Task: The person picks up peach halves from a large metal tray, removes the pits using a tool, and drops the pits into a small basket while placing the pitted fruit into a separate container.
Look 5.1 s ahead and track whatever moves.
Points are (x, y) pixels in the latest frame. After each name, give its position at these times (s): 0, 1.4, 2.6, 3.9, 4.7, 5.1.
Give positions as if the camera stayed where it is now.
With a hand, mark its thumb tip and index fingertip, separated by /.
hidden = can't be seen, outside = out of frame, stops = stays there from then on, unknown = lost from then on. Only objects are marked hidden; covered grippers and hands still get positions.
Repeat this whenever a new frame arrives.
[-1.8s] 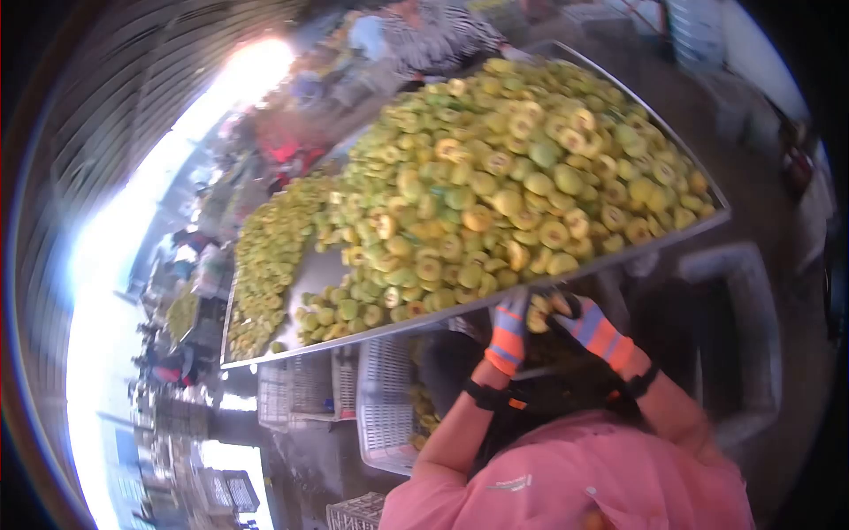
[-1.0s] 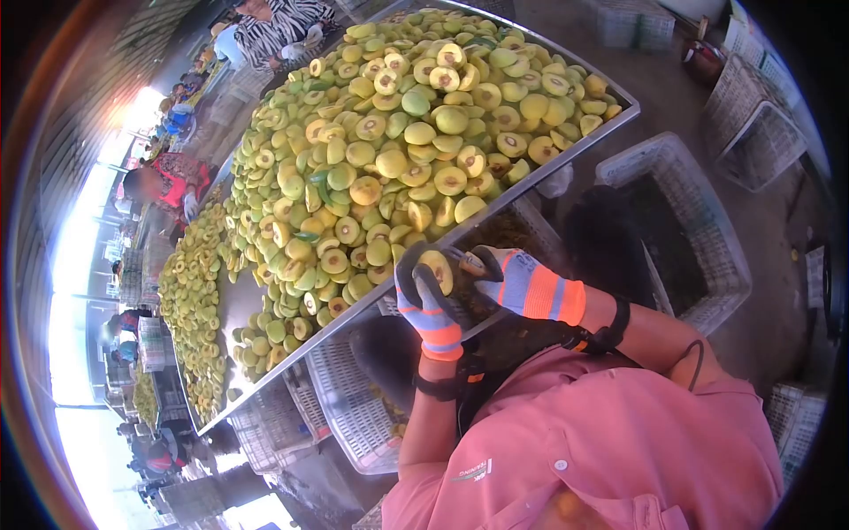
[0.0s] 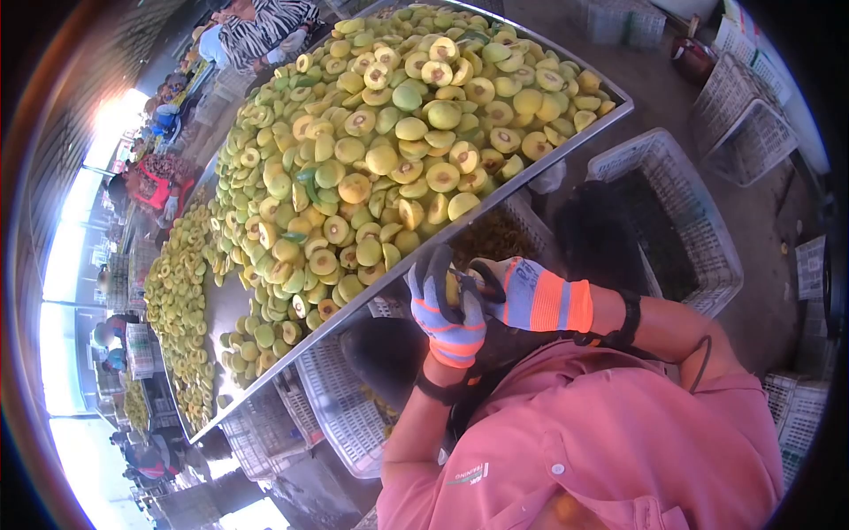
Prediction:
metal pitting tool: (475, 280) (465, 263) (439, 244) (442, 240) (436, 234) (447, 227)
yellow-green peach half: (451, 288) (431, 266) (406, 236) (415, 229) (405, 224) (407, 222)
left hand: (463, 282)/(445, 249) (433, 248)/(425, 228) (411, 225)/(405, 217) (404, 218)/(414, 208) (412, 210)/(405, 204) (428, 219)/(420, 200)
right hand: (479, 300)/(475, 279) (454, 290)/(434, 279) (437, 264)/(427, 249) (442, 259)/(451, 251) (437, 249)/(444, 244) (442, 245)/(445, 243)

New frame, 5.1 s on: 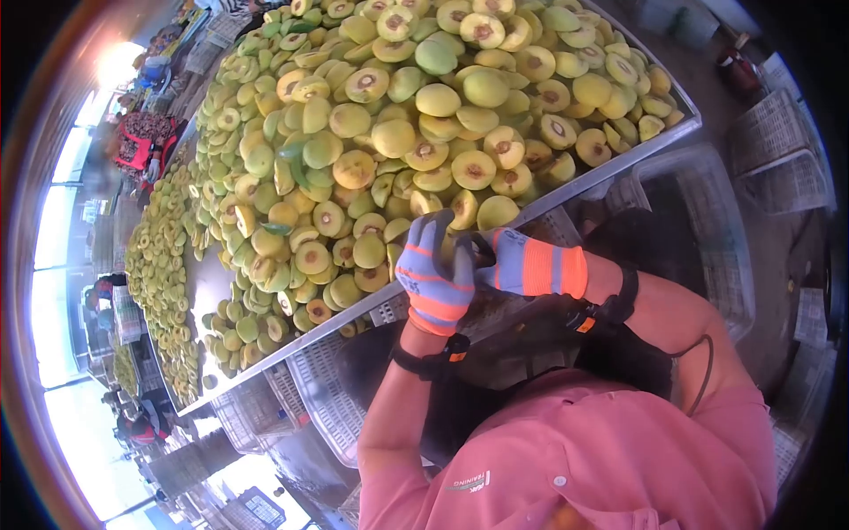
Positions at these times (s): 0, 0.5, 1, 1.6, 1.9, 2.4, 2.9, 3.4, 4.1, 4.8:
metal pitting tool: (479, 249) (466, 247) (468, 244) (463, 247) (465, 246) (461, 251) (463, 245) (476, 224) (477, 237) (471, 244)
yellow-green peach half: (427, 239) (433, 242) (447, 244) (438, 243) (442, 242) (436, 244) (434, 242) (453, 250) (432, 241) (445, 244)
left hand: (456, 239)/(448, 212) (449, 248)/(420, 204) (456, 253)/(441, 209) (444, 242)/(441, 213) (443, 237)/(444, 211) (440, 238)/(444, 221) (444, 228)/(442, 210) (471, 249)/(439, 199) (422, 235)/(416, 215) (445, 235)/(442, 215)
right hand: (471, 275)/(472, 267) (463, 275)/(457, 269) (476, 274)/(478, 267) (465, 274)/(468, 264) (465, 272)/(468, 264) (466, 283)/(470, 271) (473, 273)/(474, 262) (467, 255)/(470, 239) (468, 269)/(466, 255) (479, 275)/(486, 260)

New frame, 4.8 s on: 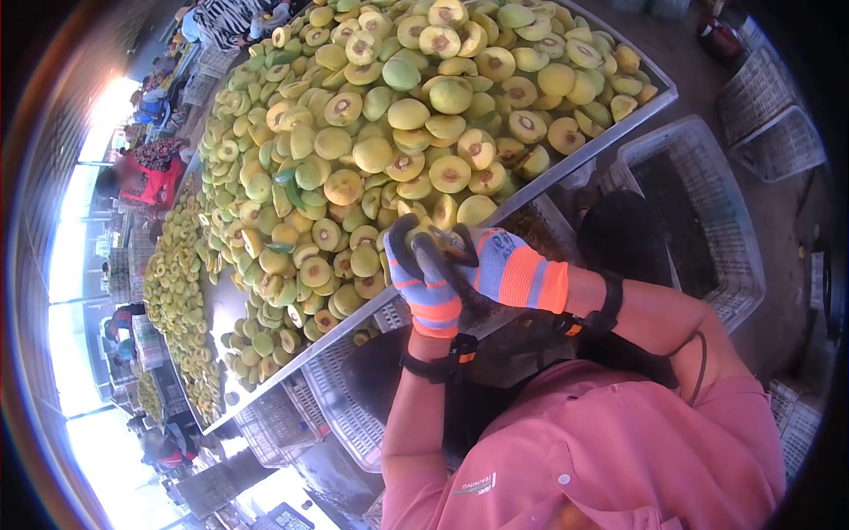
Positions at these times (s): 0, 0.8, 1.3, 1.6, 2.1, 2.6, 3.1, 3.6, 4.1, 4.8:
metal pitting tool: (452, 244) (456, 256) (458, 253) (459, 258) (460, 256) (473, 230) (456, 218) (456, 226) (464, 229) (456, 255)
yellow-green peach half: (419, 245) (422, 251) (432, 254) (430, 257) (433, 255) (418, 246) (454, 258) (433, 256) (458, 272) (421, 263)
left hand: (417, 237)/(415, 220) (426, 249)/(414, 228) (447, 262)/(422, 223) (446, 265)/(424, 227) (449, 263)/(428, 225) (437, 251)/(383, 216) (462, 271)/(439, 216) (460, 276)/(397, 216) (462, 284)/(454, 229) (406, 253)/(416, 235)
right hand: (462, 273)/(470, 258) (453, 277)/(459, 268) (465, 280)/(462, 271) (464, 285)/(460, 275) (473, 283)/(466, 275) (476, 244)/(484, 233) (449, 241)/(462, 241) (457, 250)/(468, 260) (483, 270)/(472, 266) (462, 277)/(447, 260)

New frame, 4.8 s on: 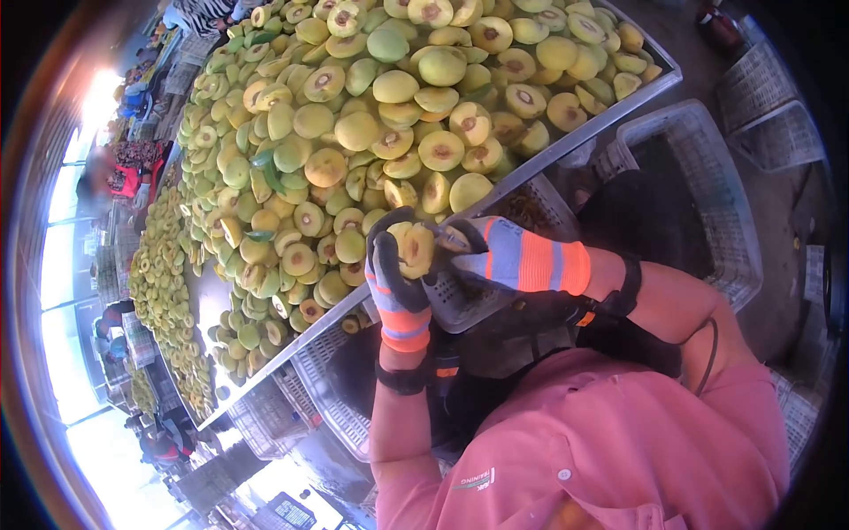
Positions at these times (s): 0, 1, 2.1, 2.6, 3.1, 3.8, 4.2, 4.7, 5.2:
yellow-green peach half: (411, 249) (409, 246) (413, 245) (427, 246) (420, 247) (426, 249) (425, 229) (424, 227) (416, 223)
left hand: (394, 238)/(405, 217) (383, 232)/(395, 218) (427, 231)/(418, 219) (429, 233)/(418, 216) (432, 235)/(422, 216) (438, 243)/(422, 217) (439, 221)/(434, 206) (419, 208)/(428, 201) (431, 211)/(430, 200)
right hand: (456, 263)/(440, 244) (437, 271)/(440, 275) (444, 266)/(446, 261) (457, 267)/(463, 265) (463, 268)/(449, 260) (465, 267)/(467, 265) (450, 257)/(463, 258) (459, 255)/(467, 253) (452, 262)/(460, 256)

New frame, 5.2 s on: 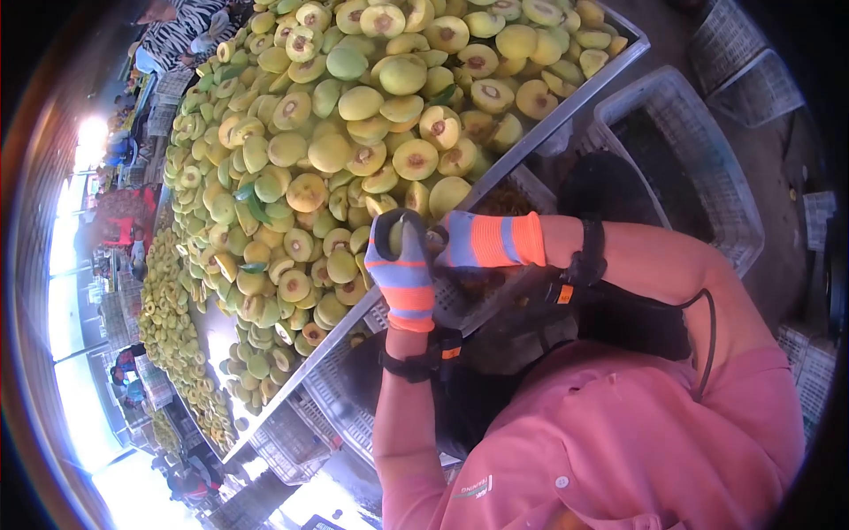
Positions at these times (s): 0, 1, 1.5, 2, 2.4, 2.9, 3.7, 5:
metal pitting tool: (432, 238) (431, 242) (438, 257) (420, 246) (431, 237) (431, 249) (455, 257) (463, 268)
yellow-green peach half: hidden hidden hidden (358, 264) (406, 245) (402, 250) (428, 260) (433, 261)
left hand: (410, 222)/(408, 211) (274, 338)/(261, 338) (303, 286)/(269, 278) (352, 254)/(342, 244) (402, 235)/(390, 217) (390, 239)/(395, 220) (429, 259)/(433, 233) (439, 251)/(441, 243)
right hand: (440, 269)/(449, 262) (441, 261)/(436, 254) (440, 282)/(443, 258) (427, 272)/(435, 255) (433, 257)/(447, 243) (436, 285)/(431, 272) (476, 295)/(456, 283) (471, 296)/(461, 290)

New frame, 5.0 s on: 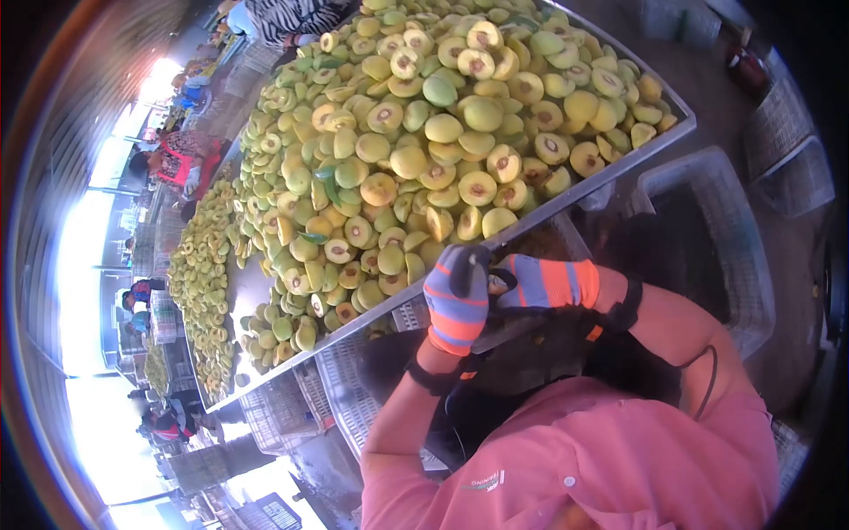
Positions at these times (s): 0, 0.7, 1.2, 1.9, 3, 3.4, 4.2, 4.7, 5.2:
metal pitting tool: (495, 282) (511, 294) (503, 274) (509, 292) (492, 265) (484, 285) (484, 276) (481, 257) (488, 253)
yellow-green peach half: (474, 269) (479, 266) (482, 263) (485, 277) (461, 296) (353, 354) hidden hidden hidden
yellow-green peach half: (391, 260) (391, 260) (391, 260) (391, 260) (391, 260) (391, 260) (389, 252) (450, 265) (465, 259)
left hand: (480, 262)/(483, 257) (482, 278)/(498, 269) (479, 249)/(488, 244) (489, 265)/(500, 261) (476, 295)/(459, 271) (338, 341)/(336, 328) (400, 262)/(381, 234) (475, 269)/(449, 246) (475, 264)/(464, 235)
right hand: (496, 306)/(489, 300) (499, 328)/(482, 316) (523, 319)/(500, 306) (513, 320)/(509, 316) (479, 283)/(480, 268) (494, 305)/(489, 292) (494, 294)/(489, 281) (479, 278)/(485, 267) (485, 274)/(491, 260)

